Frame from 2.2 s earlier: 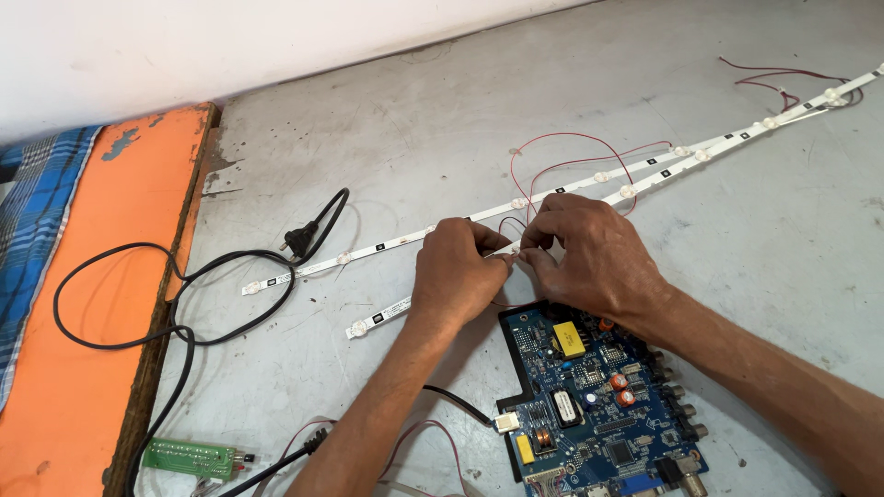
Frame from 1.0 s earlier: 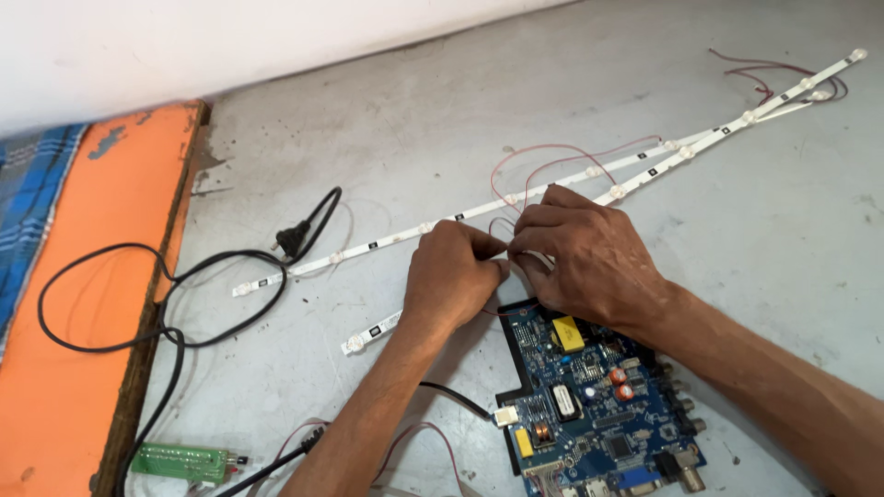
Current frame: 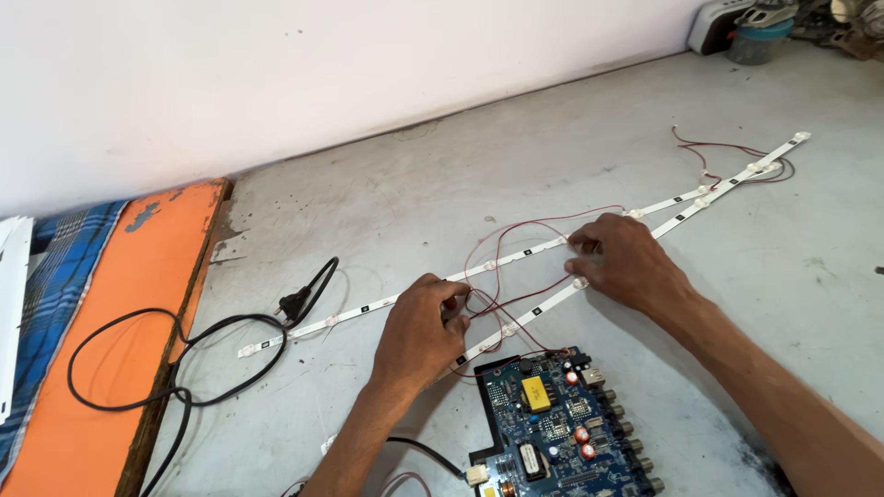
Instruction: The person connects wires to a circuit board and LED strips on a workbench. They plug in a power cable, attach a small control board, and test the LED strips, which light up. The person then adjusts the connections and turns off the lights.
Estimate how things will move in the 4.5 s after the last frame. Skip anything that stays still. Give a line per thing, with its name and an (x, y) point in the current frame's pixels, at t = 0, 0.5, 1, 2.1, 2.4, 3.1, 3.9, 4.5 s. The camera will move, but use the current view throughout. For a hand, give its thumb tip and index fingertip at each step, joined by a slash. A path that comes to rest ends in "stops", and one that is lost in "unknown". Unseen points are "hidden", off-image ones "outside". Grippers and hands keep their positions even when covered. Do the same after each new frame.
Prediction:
long thin red wire: hidden (432, 223) (382, 208) (514, 295) (500, 287) (490, 312) (482, 310) (483, 312)
left hand: (466, 320)/(466, 295) (417, 285)/(416, 243) (418, 276)/(415, 249) (462, 301)/(459, 262) (498, 303)/(492, 270) (478, 303)/(476, 295) (442, 298)/(458, 299) (443, 293)/(458, 294)
right hand: (570, 265)/(576, 244) (636, 194)/(633, 183) (624, 211)/(628, 193) (590, 247)/(573, 250) (521, 314)/(523, 315) (504, 325)/(510, 321) (509, 328)/(510, 315) (510, 322)/(516, 315)

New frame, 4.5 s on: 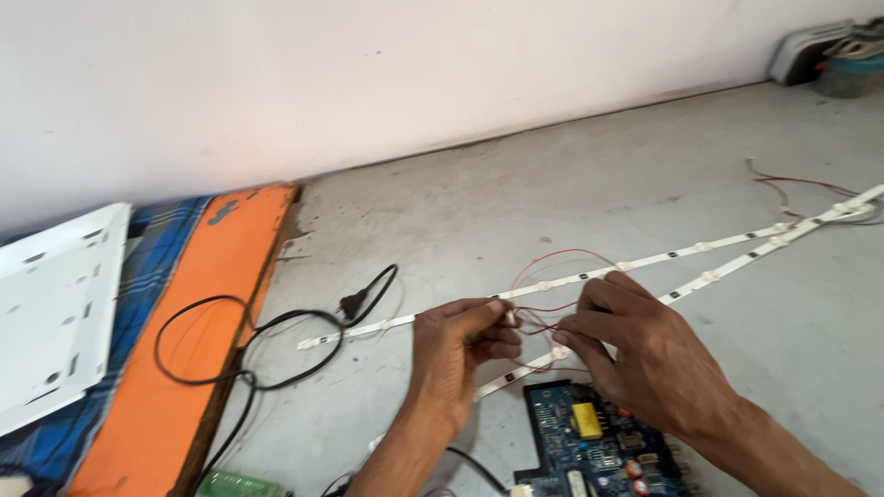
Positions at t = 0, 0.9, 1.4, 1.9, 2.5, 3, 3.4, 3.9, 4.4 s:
red and black wire lead with white connectors: (801, 185) (801, 185) (781, 175) outside (424, 243) (503, 219) (541, 237) (522, 262) (518, 260)
long thin red wire: (539, 327) (757, 325) (757, 460) stops
left hand: (498, 306)/(512, 308) (507, 351)/(531, 312) (512, 353)/(529, 322) (519, 357)/(529, 324) (499, 321)/(484, 272) (455, 318)/(459, 303) (546, 350)/(544, 322) (598, 363)/(589, 354) (598, 353)/(602, 344)
right hand: (563, 340)/(570, 334) outside (778, 215)/(788, 206) outside (543, 258)/(536, 264) (634, 316)/(607, 302) (628, 345)/(613, 339) (619, 344)/(609, 335) (611, 345)/(601, 332)

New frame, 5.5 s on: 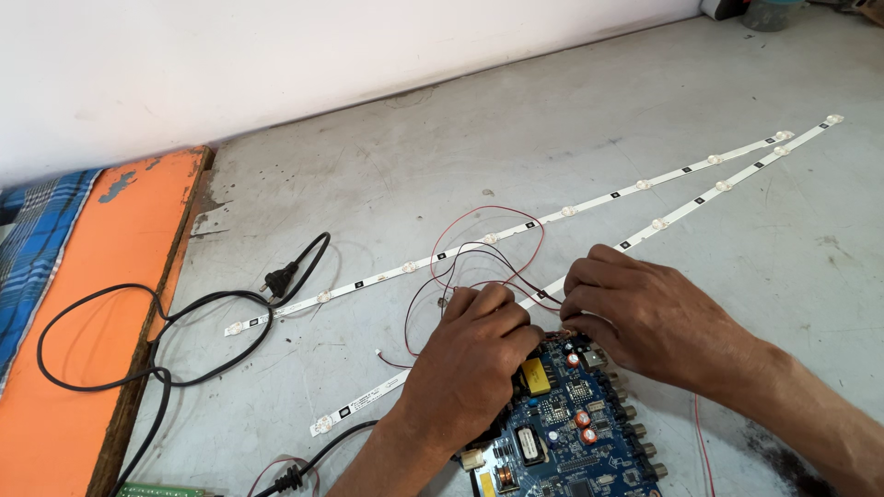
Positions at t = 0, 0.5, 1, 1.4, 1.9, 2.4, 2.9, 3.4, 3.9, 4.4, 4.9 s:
red and black wire lead with white connectors: (463, 251) (463, 256) (460, 261) (447, 267) (446, 285) (436, 278) (408, 329) (411, 325) (413, 326) (414, 330) (472, 273)
left hand: (517, 356)/(535, 347) (530, 370)/(533, 365) (536, 363)/(532, 363) (505, 357)/(523, 347) (364, 375)/(367, 353) (340, 300)/(344, 294) (359, 282)/(364, 270) (363, 282)/(368, 270) (368, 281)/(373, 276) (366, 278)/(380, 274) (419, 330)/(416, 312)
right hand: (572, 330)/(571, 315) (578, 333)/(570, 321) (572, 333)/(568, 320) (569, 340)/(563, 325) (590, 299)/(576, 279) (493, 305)/(476, 292) (387, 305)/(382, 287) (389, 300)/(392, 285) (406, 284)/(395, 278) (416, 278)/(404, 278) (469, 205)/(464, 186)

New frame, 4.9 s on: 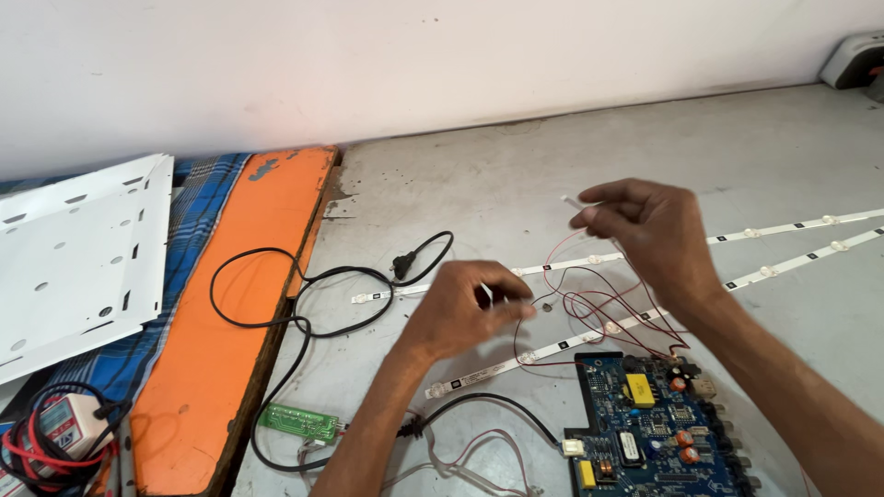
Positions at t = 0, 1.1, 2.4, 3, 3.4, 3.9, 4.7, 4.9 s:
red and black wire lead with white connectors: (587, 273) (605, 238) (580, 230) (536, 236) (538, 235) (527, 253) (525, 262) (525, 263)
left hand: (536, 314)/(530, 300) (525, 273)/(526, 267) (432, 228)/(429, 211) (439, 235)/(435, 218) (444, 238)/(439, 219) (462, 247)/(461, 235) (512, 264)/(514, 253) (514, 265)/(516, 255)
right hand: (591, 214)/(586, 198) (630, 210)/(625, 193) (612, 205)/(606, 183) (568, 245)/(566, 233) (563, 255)/(555, 250) (551, 270)/(542, 253) (548, 266)/(533, 274) (548, 267)/(533, 275)

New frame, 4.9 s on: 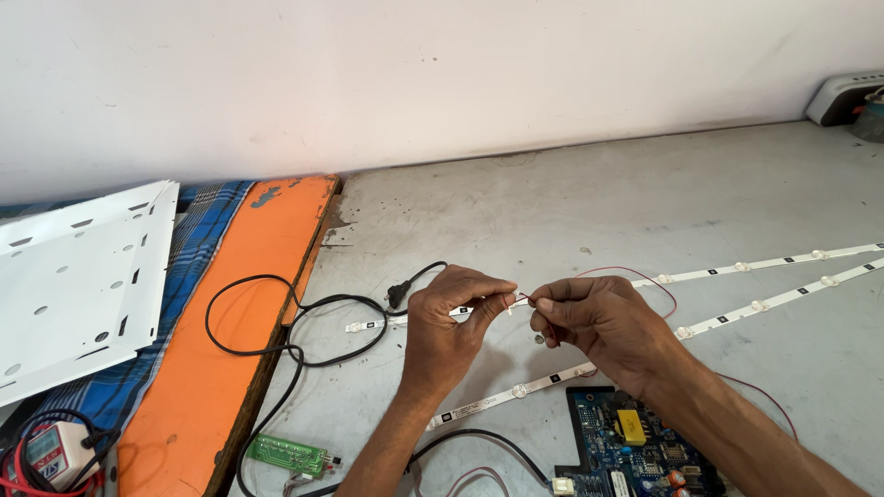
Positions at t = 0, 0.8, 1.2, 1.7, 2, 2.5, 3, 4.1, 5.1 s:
white LED strip: (641, 283) (641, 283) (641, 283) (641, 283) (641, 283) (641, 283) (591, 294) (595, 243) (678, 111)
red and black wire lead with white connectors: (524, 297) (551, 293) (523, 299) (513, 286) (516, 285) (524, 273) (548, 260) (653, 248) (538, 278)
black power cable with plug: (291, 324) (291, 324) (291, 324) (291, 324) (291, 324) (291, 324) (291, 324) (300, 306) (306, 320)
left hand: (513, 299)/(515, 289) (512, 302)/(513, 290) (497, 314)/(494, 319) (508, 319)/(507, 322) (515, 322)/(513, 323) (493, 311)/(495, 270) (479, 313)/(480, 314) (416, 285)/(429, 283) (492, 254)/(502, 248)
right hand: (546, 301)/(532, 308) (572, 277)/(569, 263) (565, 314)/(547, 304) (534, 310)/(526, 301) (534, 312)/(529, 308) (543, 301)/(536, 301) (575, 273)/(572, 270) (698, 197)/(699, 192) (578, 260)/(569, 254)

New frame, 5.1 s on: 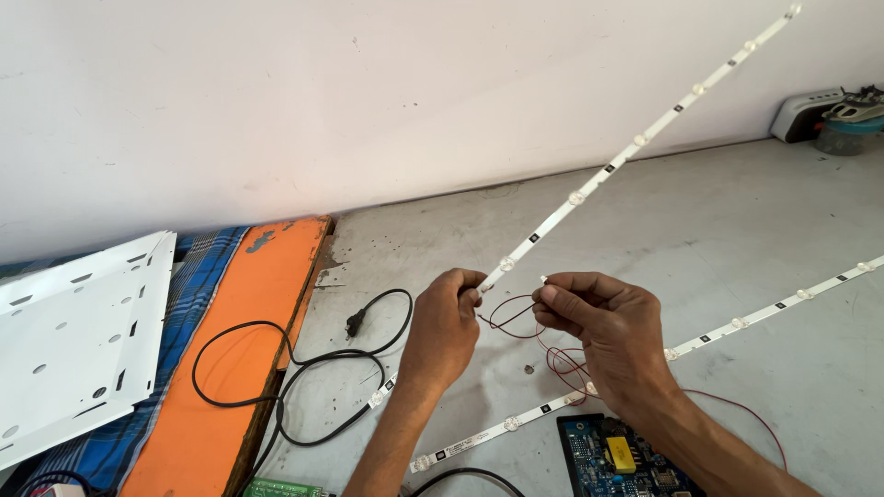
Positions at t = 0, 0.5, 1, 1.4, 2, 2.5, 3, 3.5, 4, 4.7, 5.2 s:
white LED strip: (609, 168) (651, 196) (643, 184) (638, 167) (641, 159) (667, 171) (657, 158) (662, 172) (647, 199) (598, 234) (594, 228)
red and black wire lead with white connectors: (518, 311) (518, 328) (526, 332) (525, 335) (527, 340) (524, 342) (524, 340) (572, 292) (556, 362) (540, 308) (529, 316)
left hand: (474, 289)/(484, 282) (504, 301)/(516, 301) (510, 303)/(520, 299) (512, 302)/(522, 304) (512, 303)/(522, 305) (514, 305)/(525, 307) (516, 307)/(524, 306) (520, 309)/(526, 301) (519, 304)/(525, 295) (487, 267)/(491, 262) (488, 258)/(489, 258)
right hand: (554, 292)/(546, 286) (536, 309)/(530, 314) (538, 312)/(527, 317) (536, 311)/(527, 318) (537, 313)/(528, 324) (533, 315)/(527, 323) (538, 315)/(525, 317) (538, 311)/(521, 320) (540, 307)/(527, 315) (611, 268)/(615, 266) (612, 263)/(617, 261)

